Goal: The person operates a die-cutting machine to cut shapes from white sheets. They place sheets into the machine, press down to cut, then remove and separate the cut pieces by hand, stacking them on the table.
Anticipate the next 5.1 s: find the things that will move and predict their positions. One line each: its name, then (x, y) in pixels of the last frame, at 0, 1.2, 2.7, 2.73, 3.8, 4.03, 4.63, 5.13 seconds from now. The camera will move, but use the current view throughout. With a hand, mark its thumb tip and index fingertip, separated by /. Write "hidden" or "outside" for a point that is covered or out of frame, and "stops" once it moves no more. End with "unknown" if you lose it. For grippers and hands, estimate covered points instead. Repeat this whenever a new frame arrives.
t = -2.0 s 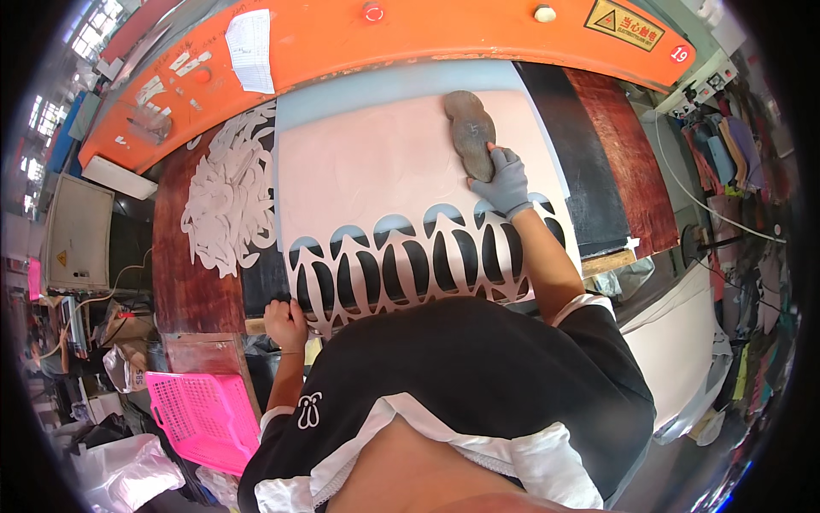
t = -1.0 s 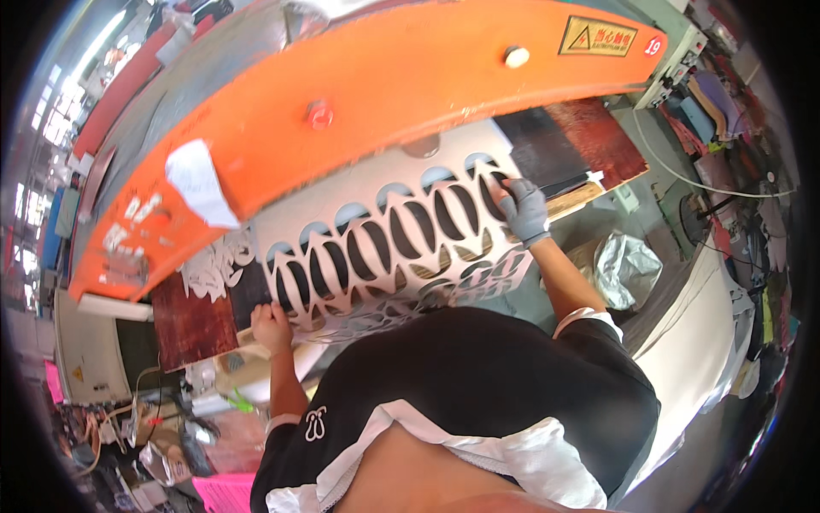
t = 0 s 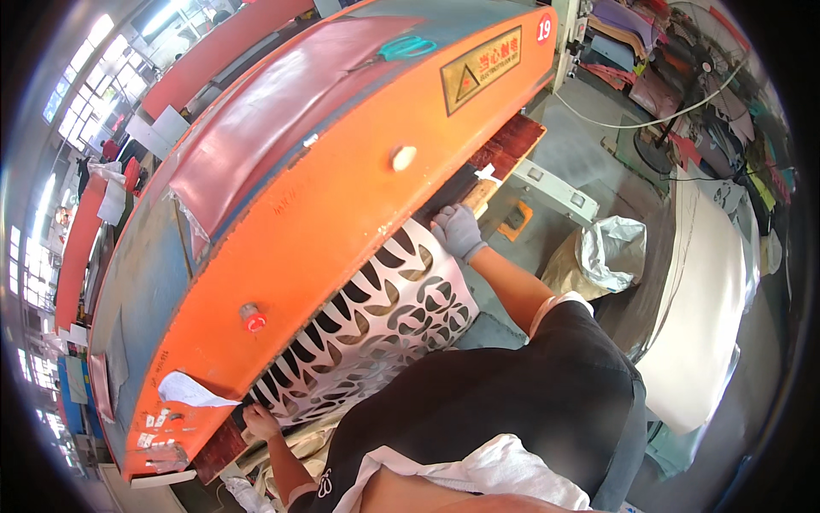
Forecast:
sliding wooden press table with cutting board: (352, 301) (350, 303) (360, 303) (361, 303) (360, 316) (352, 318) (338, 287) (350, 295)
left hand: (256, 405)/(260, 411) (288, 436)/(291, 444) (293, 446)/(299, 454) (294, 444)/(300, 453) (261, 408)/(265, 413) (260, 407)/(264, 412) (254, 398)/(257, 402) (286, 424)/(290, 431)
right hand: (434, 228)/(441, 228) (395, 250)/(403, 223) (469, 267)/(478, 253) (469, 266)/(477, 253) (422, 215)/(428, 213) (427, 243)/(433, 242) (425, 238)/(431, 237) (452, 253)/(458, 242)

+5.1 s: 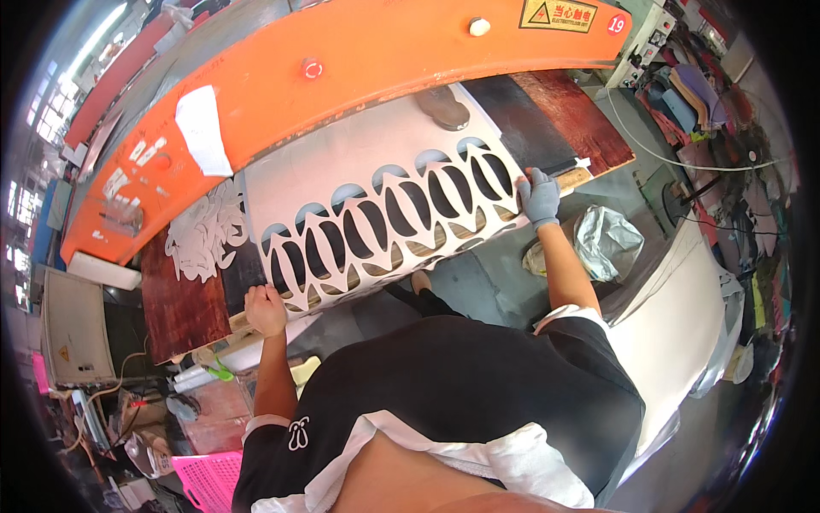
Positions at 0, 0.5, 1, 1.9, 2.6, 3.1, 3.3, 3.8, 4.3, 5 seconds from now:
sole-shaped metal cutting die: (441, 106) (437, 113) (506, 106) (532, 119) stops
pale pink sheet with cutouts: (381, 205) (381, 205) (381, 205) (275, 237) (218, 282) (213, 281) (215, 280) (218, 267) (213, 266) (275, 236)
sliding wooden press table with cutting board: (378, 192) (374, 198) (383, 197) (329, 222) stops
pale curved cut piece: hidden hidden hidden hidden hidden (224, 229) (224, 241) (214, 255) hidden hidden
left hand: (267, 285)/(266, 296) (271, 307)/(271, 319) (278, 322)/(279, 336) (194, 274)/(200, 274) (235, 245)/(231, 230) (227, 234)/(229, 224) (227, 250)/(231, 249) (220, 272)/(222, 258) (215, 198)/(199, 187) (215, 199)/(229, 194)
right hand: (515, 174)/(522, 168) (441, 146)/(459, 118) (507, 132)/(520, 117) (362, 120)/(365, 127) (239, 225)/(247, 238) (245, 236)/(252, 250) (256, 231)/(261, 246) (254, 215)/(264, 231) (250, 267)/(257, 266) (217, 268)/(202, 222)

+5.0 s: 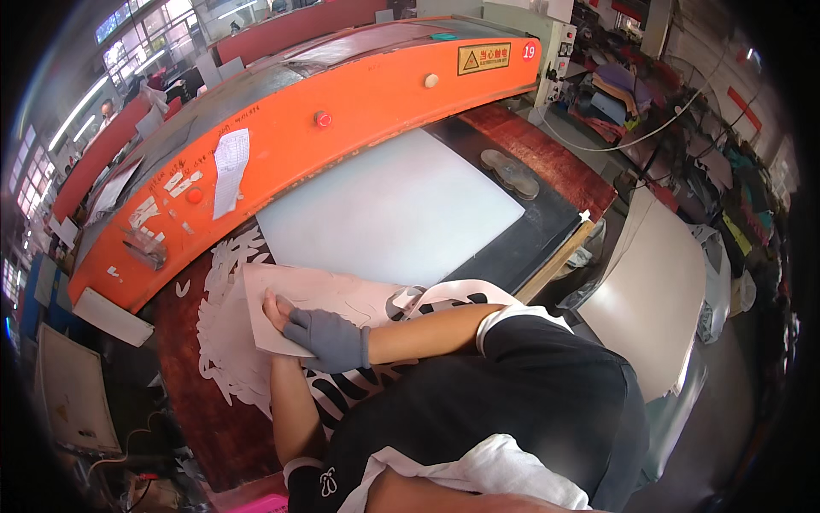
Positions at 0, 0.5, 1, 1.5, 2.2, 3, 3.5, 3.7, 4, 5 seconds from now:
pale pink sheet with cutouts: (352, 321) (319, 341) (303, 382) (302, 378) (294, 380) (299, 359) (301, 355) (297, 354) (294, 361) (288, 374)
left hand: (271, 293)/(281, 287) (293, 319)/(288, 312) (297, 342)/(287, 349) (272, 357)/(279, 369) (284, 335)/(273, 333) (272, 316)/(277, 315) (347, 316)/(338, 315) (366, 316)/(352, 313) (299, 307)/(273, 300) (303, 288)/(305, 287)
right hand: (303, 362)/(278, 316) (314, 328)/(314, 323) (309, 309)/(301, 313) (303, 293)/(298, 304) (301, 298)/(292, 309) (315, 244)/(302, 256) (297, 234)/(286, 242) (294, 235)/(284, 241) (298, 250)/(286, 263) (300, 303)/(296, 302)

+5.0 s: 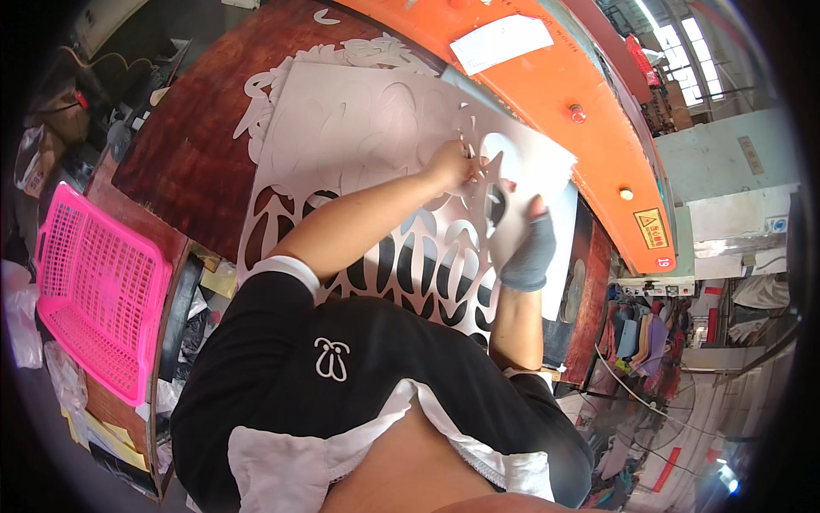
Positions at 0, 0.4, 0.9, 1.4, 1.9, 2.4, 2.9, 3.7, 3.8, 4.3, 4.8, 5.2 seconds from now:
pale pink sheet with cutouts: (397, 199) (415, 200) (417, 203) (423, 206) (414, 205) (430, 198) (418, 193) (410, 196) (415, 201) (431, 206) (434, 211) (420, 209)
left hand: (480, 168)/(478, 169) (463, 166)/(463, 145) (470, 159)/(475, 150) (469, 140)/(468, 126) (490, 221)/(477, 195) (469, 181)/(467, 170) (435, 134)/(443, 115) (455, 181)/(459, 172) (456, 186)/(458, 179) (462, 191)/(465, 175) (435, 208)/(445, 192) (436, 185)/(442, 179)
right hand: (537, 200)/(512, 184) (573, 202)/(544, 185) (579, 191)/(555, 176) (566, 206)/(538, 190) (573, 192)/(546, 169) (606, 211)/(575, 192) (587, 209)/(557, 187) (582, 219)/(552, 196) (582, 220)/(559, 195) (590, 226)/(557, 199) (611, 217)/(595, 193) (608, 238)/(596, 207)

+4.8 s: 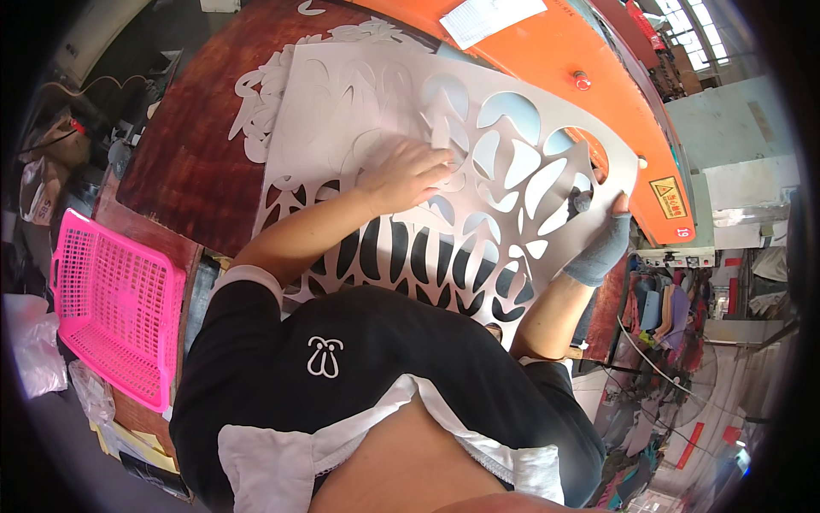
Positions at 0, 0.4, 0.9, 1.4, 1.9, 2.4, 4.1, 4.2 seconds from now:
pale pink sheet with cutouts: (429, 199) (412, 199) (396, 201) (404, 193) (423, 214) (426, 211) (435, 207) (435, 204)
left hand: (434, 193)/(443, 176) (436, 169)/(442, 162) (416, 117)/(405, 93) (405, 136)/(406, 124) (377, 133)/(368, 111) (319, 130)/(333, 128) (365, 115)/(346, 104) (364, 115)/(345, 105)
right hand: (622, 197)/(604, 170) (618, 223)/(604, 186) (599, 251)/(572, 209) (614, 268)/(601, 222) (640, 322)/(630, 271) (659, 304)/(648, 273) (643, 306)/(637, 273) (645, 304)/(638, 272)

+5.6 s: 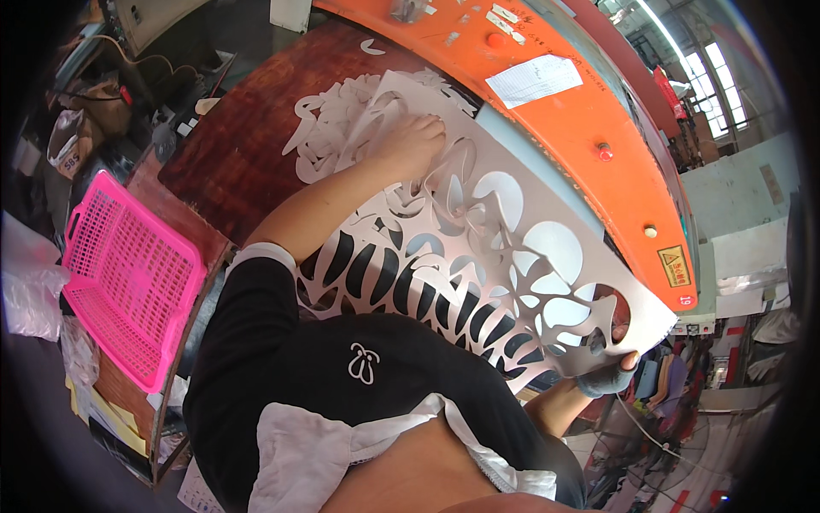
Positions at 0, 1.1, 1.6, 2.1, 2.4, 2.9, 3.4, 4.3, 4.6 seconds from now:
pale pink sheet with cutouts: (468, 241) (476, 239) (482, 248) (476, 257) (477, 253) (469, 250) (458, 247) (476, 244) (467, 242)
pale curved cut piece: hidden hidden hidden hidden hidden hidden (366, 157) (355, 99) hidden
left hand: (430, 152)/(442, 138) (482, 183)/(490, 167) (467, 163)/(467, 161) (471, 178)/(476, 159) (471, 182)/(470, 168) (456, 170)/(451, 166) (368, 158)/(358, 145) (332, 97)/(326, 101) (324, 84)/(324, 89)
right hand: (633, 362)/(624, 326) (620, 366)/(614, 333) (623, 338)/(617, 308) (628, 310)/(612, 290) (631, 287)/(616, 270) (626, 284)/(612, 269) (628, 281)/(618, 265) (639, 329)/(631, 309) (641, 341)/(637, 317)

